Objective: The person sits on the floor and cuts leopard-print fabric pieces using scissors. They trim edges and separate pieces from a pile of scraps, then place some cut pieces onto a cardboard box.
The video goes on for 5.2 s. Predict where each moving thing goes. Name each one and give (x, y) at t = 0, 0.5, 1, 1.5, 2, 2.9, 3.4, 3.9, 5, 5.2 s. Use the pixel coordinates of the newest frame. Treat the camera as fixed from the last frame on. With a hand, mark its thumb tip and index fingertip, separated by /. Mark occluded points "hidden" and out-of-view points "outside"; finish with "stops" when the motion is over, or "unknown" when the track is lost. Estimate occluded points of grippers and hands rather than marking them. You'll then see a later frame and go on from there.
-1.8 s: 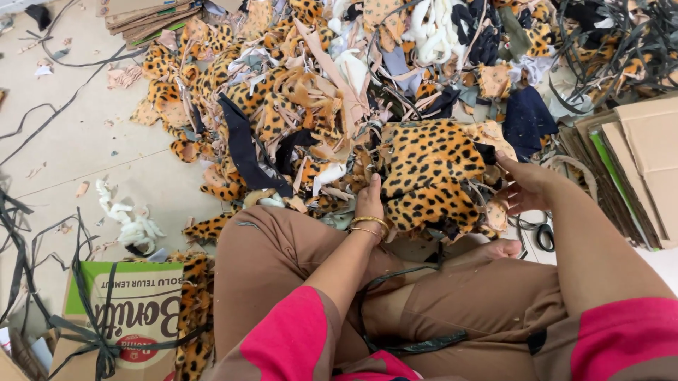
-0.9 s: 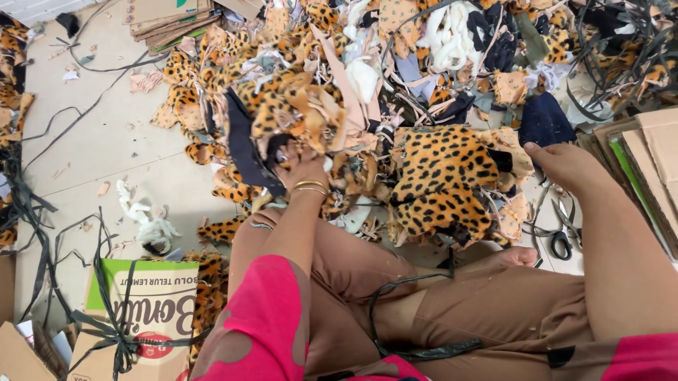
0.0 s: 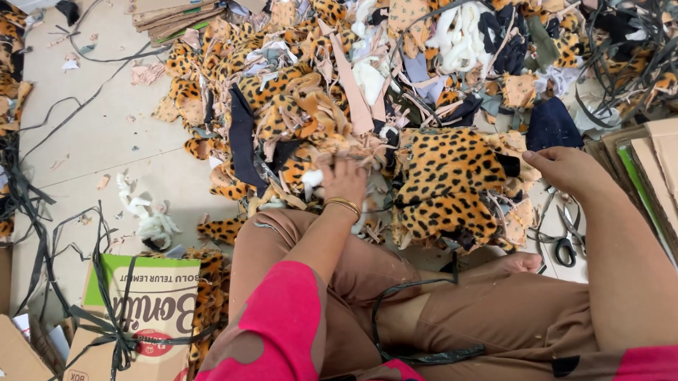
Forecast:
orange leopard-print fabric piece: hidden (269, 96) (269, 96) (274, 97) (260, 105) (341, 179) (346, 184) (346, 184) (352, 190) (301, 185)
leopard-print fabric piece: hidden hidden hidden hidden hidden (281, 92) (288, 95) (321, 140) (417, 163) (395, 163)
left hand: (349, 200)/(356, 175) (353, 187)/(367, 157) (332, 119)/(318, 130) (266, 88)/(259, 100) (197, 24)/(206, 36) (271, 106)/(244, 100) (253, 80)/(258, 83) (277, 104)/(296, 91) (351, 185)/(340, 184) (273, 163)/(286, 146)
right hand: (523, 150)/(534, 160) (520, 156)/(532, 163) (509, 161)/(526, 156) (513, 158)/(527, 151) (460, 151)/(460, 132) (357, 185)/(375, 164) (369, 169)/(379, 153) (369, 166)/(361, 150) (417, 158)/(416, 141) (396, 161)/(391, 137)

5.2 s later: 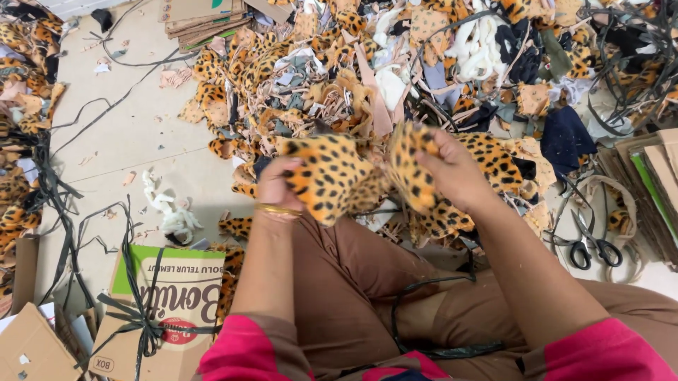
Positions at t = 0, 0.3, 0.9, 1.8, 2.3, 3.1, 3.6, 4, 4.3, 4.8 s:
black-handled scissors: (588, 240) (588, 240) (588, 240) (588, 240) (591, 250) (508, 242) (399, 232) (376, 217) stops
orange leopard-print fabric piece: (331, 178) (326, 184) (361, 167) (346, 141) (330, 142) (319, 156) (327, 154) (321, 159) stops
leopard-print fabric piece: (413, 164) (371, 115) (379, 128) stops
left hand: (307, 155)/(317, 141) (299, 172)/(316, 143) (332, 143)/(357, 142) (327, 136)/(345, 123) (318, 134)/(332, 133) (330, 188)/(327, 182) (352, 183)/(343, 177) (347, 197)/(336, 187) (352, 193)/(340, 185) (349, 201)/(340, 192)
right hand: (422, 158)/(417, 135) (381, 187)/(393, 125) (382, 197)/(378, 183) (597, 254)/(611, 262) (581, 266)/(603, 252) unknown

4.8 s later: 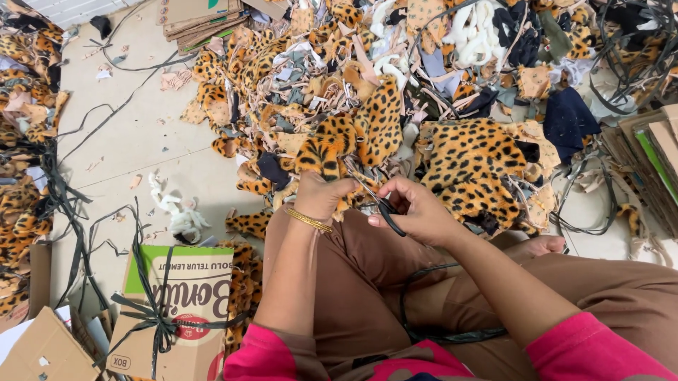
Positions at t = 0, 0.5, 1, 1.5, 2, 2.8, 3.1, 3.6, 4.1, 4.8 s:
black-handled scissors: (379, 202) (382, 205) (402, 196) (388, 219) (385, 215) (379, 217) (379, 217) (384, 215) stops
orange leopard-print fabric piece: (326, 151) (331, 152) (323, 161) (313, 187) (335, 196) (336, 194) (338, 196) (342, 195) (344, 202) (351, 208)
left hand: (353, 192)/(344, 184) (356, 195)/(345, 188) (323, 153)/(320, 150) (320, 177)/(312, 164) (355, 189)/(345, 190) (357, 193)/(344, 201) (362, 199)/(347, 208) (367, 202)/(355, 201) (358, 186)/(350, 179) (368, 201)/(362, 187)
right hand: (371, 221)/(378, 197) (371, 223)/(380, 202) (383, 204)/(388, 198) (383, 221)/(377, 221) (384, 212)/(369, 214) (366, 228)/(370, 216) (365, 228)/(370, 215) stops

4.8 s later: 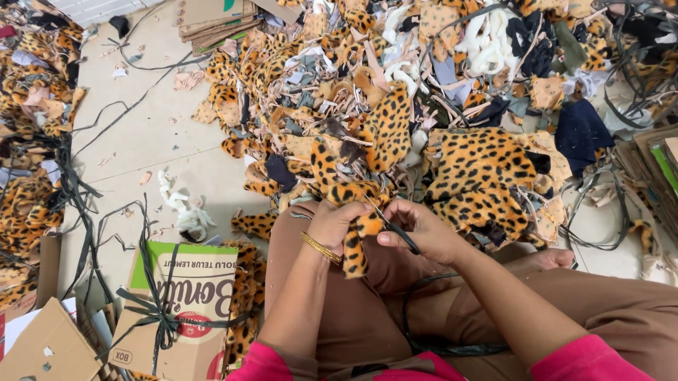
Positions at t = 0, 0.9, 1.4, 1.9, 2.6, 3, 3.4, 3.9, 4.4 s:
orange leopard-print fabric piece: (357, 216) (354, 220) (356, 219) (357, 219) (355, 228) (356, 236) (359, 239) (356, 243) (355, 229)
left hand: (375, 210)/(369, 196) (355, 211)/(352, 205) (360, 212)/(359, 206) (362, 213)/(359, 208) (356, 212)/(354, 213) (364, 216)/(354, 221) (361, 209)/(354, 219) (359, 217)/(356, 222) (359, 204)/(360, 205)
right hand: (375, 240)/(381, 224) (374, 244)/(382, 225) (373, 240)/(381, 225) (374, 241)/(384, 223) (371, 244)/(378, 226) (374, 246)/(382, 225) (372, 245)/(381, 224) (370, 252)/(378, 225) (377, 231)/(374, 206)

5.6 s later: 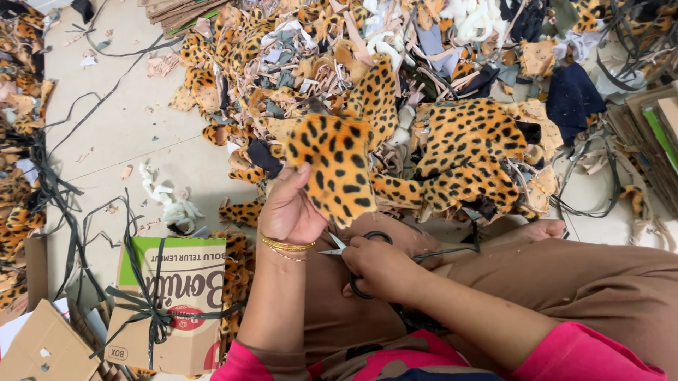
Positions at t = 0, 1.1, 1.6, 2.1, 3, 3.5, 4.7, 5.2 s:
black-handled scissors: (355, 257) (400, 233) (400, 233) (400, 233) (400, 233) (385, 252) (360, 255) (374, 221)
orange leopard-print fabric piece: (333, 167) (555, 159) (546, 169) (535, 169) (524, 174) stops
folded leopard-print scrap with pale backing: (397, 192) (397, 192) (397, 192) (397, 192) (396, 169) (358, 142) (328, 143) (334, 141)
left hand: (309, 169)/(316, 136) (518, 165)/(515, 127) (517, 160)/(517, 122) (502, 156)/(512, 136) (390, 182)/(383, 179) (336, 145)/(336, 140) (328, 158)/(324, 155) (350, 155)/(338, 151)
right hand: (347, 289)/(362, 271) (558, 160)/(545, 143) (541, 172)/(546, 142) (540, 171)/(553, 142) (490, 162)/(491, 154) (384, 261)/(388, 252) (394, 269)/(382, 238) (402, 223)/(395, 207)

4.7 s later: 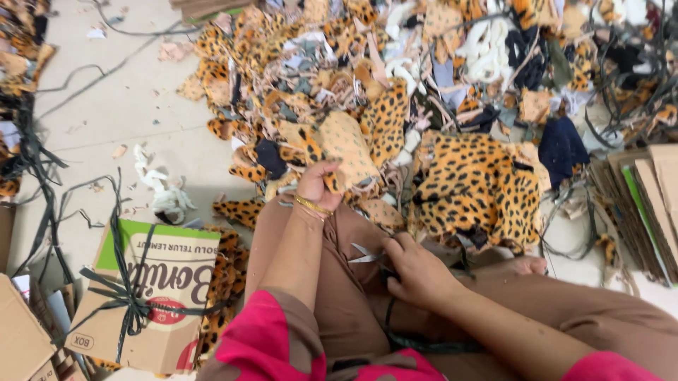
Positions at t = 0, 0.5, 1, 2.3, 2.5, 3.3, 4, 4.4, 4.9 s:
black-handled scissors: (376, 259) (411, 224) (430, 222) (433, 218) (429, 215) (426, 215) (433, 214) (432, 222) (434, 216)
folded leopard-print scrap with pale backing: (341, 150) (357, 148) (373, 157) (372, 151) (371, 151) (379, 160) (385, 163) (382, 167) (386, 160)
left hand: (338, 165)/(334, 161) (368, 164)/(356, 159) (393, 186)/(373, 141) (396, 186)/(343, 130) (398, 190)/(341, 132) (402, 198)/(346, 139) (409, 202)/(353, 133) (405, 199)/(365, 146) (406, 198)/(368, 146)
right hand: (390, 280)/(383, 249) (411, 235)/(404, 219) (431, 220)/(411, 207) (418, 221)/(410, 207) (412, 224)/(409, 206) (407, 225)/(405, 214) (410, 218)/(408, 209) (405, 228)/(410, 209) (408, 220)/(407, 209)

